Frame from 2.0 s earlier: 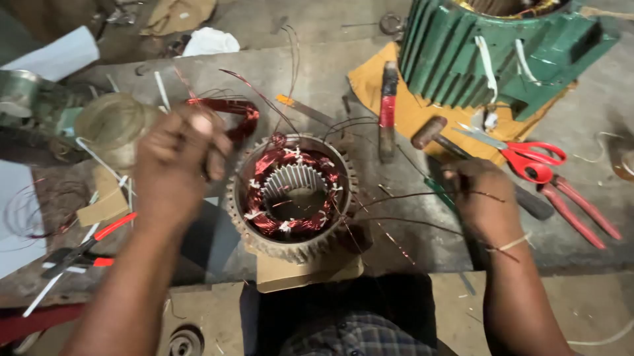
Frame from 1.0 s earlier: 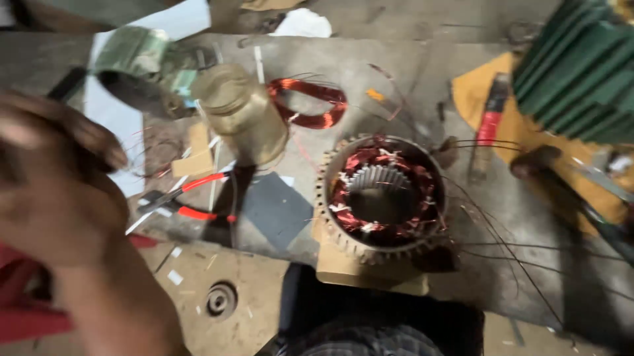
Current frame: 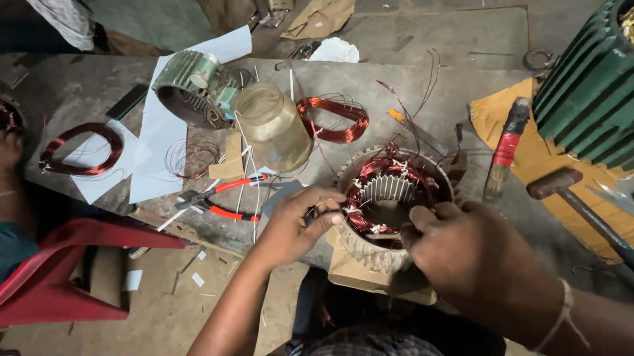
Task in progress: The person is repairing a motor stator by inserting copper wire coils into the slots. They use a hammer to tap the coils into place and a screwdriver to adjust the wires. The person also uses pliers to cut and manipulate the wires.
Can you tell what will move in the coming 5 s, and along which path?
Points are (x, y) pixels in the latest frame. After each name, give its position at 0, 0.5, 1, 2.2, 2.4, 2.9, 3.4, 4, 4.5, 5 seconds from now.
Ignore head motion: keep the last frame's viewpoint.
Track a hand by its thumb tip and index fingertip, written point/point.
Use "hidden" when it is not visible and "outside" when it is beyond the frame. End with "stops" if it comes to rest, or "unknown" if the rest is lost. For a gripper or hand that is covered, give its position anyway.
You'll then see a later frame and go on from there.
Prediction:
green-handled screwdriver: (398, 236) (393, 230) hidden (399, 226) (395, 229) (387, 229) (385, 233) (390, 239) (390, 235) (391, 226)
left hand: (339, 219)/(341, 199) (334, 219)/(335, 202) (358, 235)/(364, 212) (350, 99)/(341, 16) (291, 146)/(283, 98) (268, 173)/(265, 147) (274, 183)/(272, 159) (282, 194)/(284, 177) (286, 202)/(289, 189) (336, 233)/(341, 212)
right hand: (441, 261)/(451, 261) (416, 258)/(401, 227) (423, 209)/(406, 210) (410, 268)/(415, 229) (402, 268)/(416, 233) (411, 258)/(406, 234) (410, 271)/(422, 265) (402, 268)/(411, 242) (412, 273)/(406, 238) (404, 235)/(400, 229)

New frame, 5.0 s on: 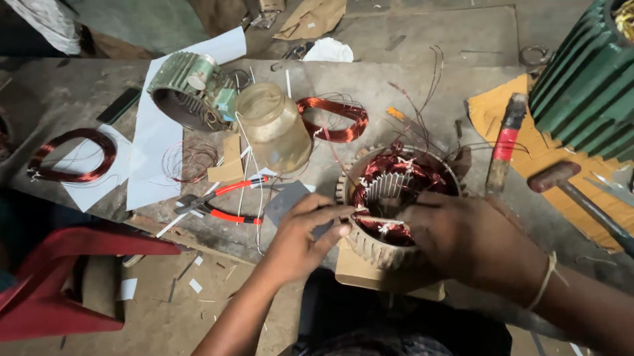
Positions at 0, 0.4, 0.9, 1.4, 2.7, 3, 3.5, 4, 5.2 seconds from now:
green-handled screwdriver: (400, 222) (403, 218) (400, 222) (406, 195) (544, 223) (542, 220) (542, 219) (550, 222) (555, 230)
left hand: (344, 232)/(349, 210) (346, 211)/(353, 192) (345, 215)/(351, 207) (369, 230)/(360, 192) (372, 144)/(375, 140) (356, 131)/(352, 129) (403, 163)/(405, 137) (376, 112)/(379, 118) (415, 218)/(386, 123)
right hand: (414, 231)/(409, 226) (418, 226)/(407, 218) (412, 227)/(400, 211) (435, 205)/(419, 191) (540, 235)/(550, 217) (538, 235)/(545, 214) (538, 235)/(549, 217) (546, 238)/(555, 221) (426, 218)/(428, 168)

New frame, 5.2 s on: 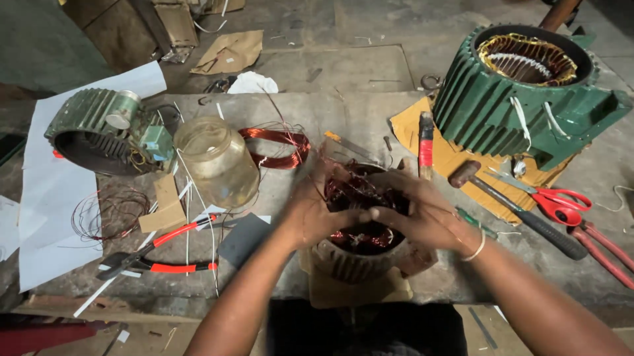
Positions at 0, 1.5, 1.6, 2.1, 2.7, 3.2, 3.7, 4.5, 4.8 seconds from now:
left hand: (367, 221)/(326, 144) (377, 232)/(392, 171) (381, 223)/(387, 179) (388, 230)/(398, 171) (356, 123)/(348, 124) (378, 120)/(363, 110) (283, 109)/(253, 64) (398, 188)/(391, 184) (369, 152)/(370, 173)
right hand: (375, 220)/(369, 177) (411, 227)/(413, 200) (416, 238)/(409, 201) (391, 190)/(396, 187) (349, 220)/(345, 157) (335, 201)/(334, 171) (344, 192)/(336, 180) (403, 56)/(409, 69) (449, 76)/(462, 65)

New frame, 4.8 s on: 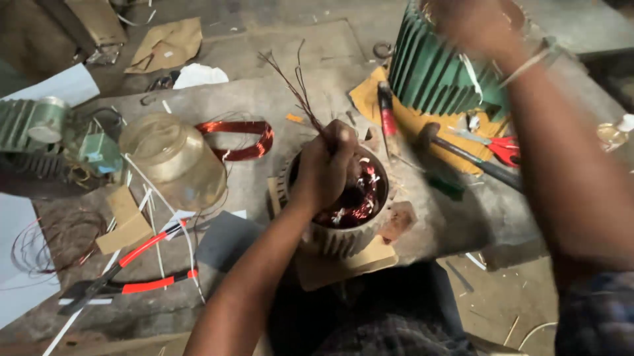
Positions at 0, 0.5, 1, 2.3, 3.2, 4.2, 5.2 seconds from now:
small grey motor stator with copper windings: (335, 200) (343, 196) (340, 198) (337, 203) (343, 196) (342, 194) (353, 185)
wooden stick wrapped in red and black tape: (388, 121) (395, 120) (465, 58) (409, 181) (441, 92) (357, 115) (328, 115)
left hand: (347, 131)/(350, 152) (349, 132)/(356, 145) (349, 135)/(357, 148) (345, 144)/(334, 107) (335, 148)/(344, 156) (322, 173)/(333, 184) (314, 173)/(321, 182)
right hand: (414, 47)/(425, 36) (387, 112)/(404, 114) (459, 50)/(460, 67) (411, 149)/(384, 166) (413, 106)/(404, 125) (346, 126)/(346, 122) (313, 131)/(320, 131)

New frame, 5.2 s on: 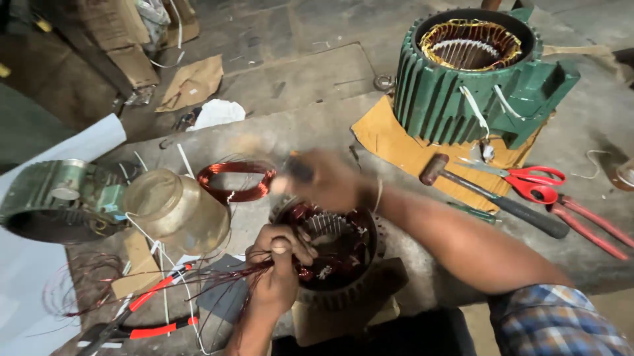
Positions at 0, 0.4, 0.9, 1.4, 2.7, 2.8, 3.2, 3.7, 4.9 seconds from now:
small grey motor stator with copper windings: (325, 247) (326, 243) (329, 252) (327, 250) (327, 251) (328, 248) (315, 263) (295, 258) (316, 265)
wooden stick wrapped in red and black tape: (300, 173) (302, 124) (347, 145) (362, 138) (348, 162) (370, 127) (378, 149) (379, 179) (364, 217)
left hand: (281, 239)/(294, 244) (266, 239)/(278, 244) (255, 237)/(267, 242) (265, 236)/(275, 240) (315, 228)/(325, 234) (313, 235)/(325, 234) (314, 226)/(327, 221) (303, 226)/(308, 227) (309, 208)/(315, 222)
right hand: (285, 191)/(297, 187) (273, 135)/(284, 153) (326, 153)/(329, 136) (326, 150)/(327, 167) (339, 162)/(338, 161) (362, 156)/(349, 163) (361, 170)/(363, 178) (366, 200)/(374, 188) (335, 225)/(343, 248)

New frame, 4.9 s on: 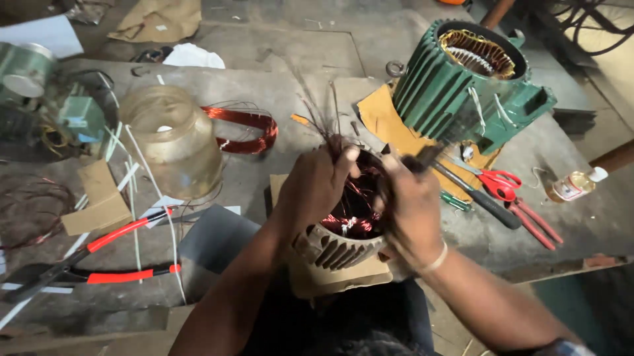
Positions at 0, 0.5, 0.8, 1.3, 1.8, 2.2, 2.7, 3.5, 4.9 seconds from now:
small grey motor stator with copper windings: (347, 211) (336, 216) (342, 218) (348, 219) (344, 205) (329, 224) (351, 223) (398, 212) (354, 194)
wooden stick wrapped in red and black tape: (428, 158) (426, 178) (411, 194) (367, 161) (355, 175) (343, 187) (376, 135) (363, 152) (325, 120)
left hand: (353, 152)/(347, 170) (347, 153)/(346, 170) (348, 146)/(352, 169) (363, 131)/(366, 145) (346, 108)/(348, 118) (348, 122)/(358, 129) (334, 127)/(350, 134) (381, 186)/(319, 128) (357, 130)/(341, 113)
right hand: (397, 164)/(394, 189) (385, 203)/(378, 206) (372, 205)/(364, 228) (365, 180)/(347, 184) (359, 150)/(349, 154) (287, 195)/(280, 178) (334, 158)/(334, 155) (434, 143)/(407, 142) (371, 144)/(370, 147)

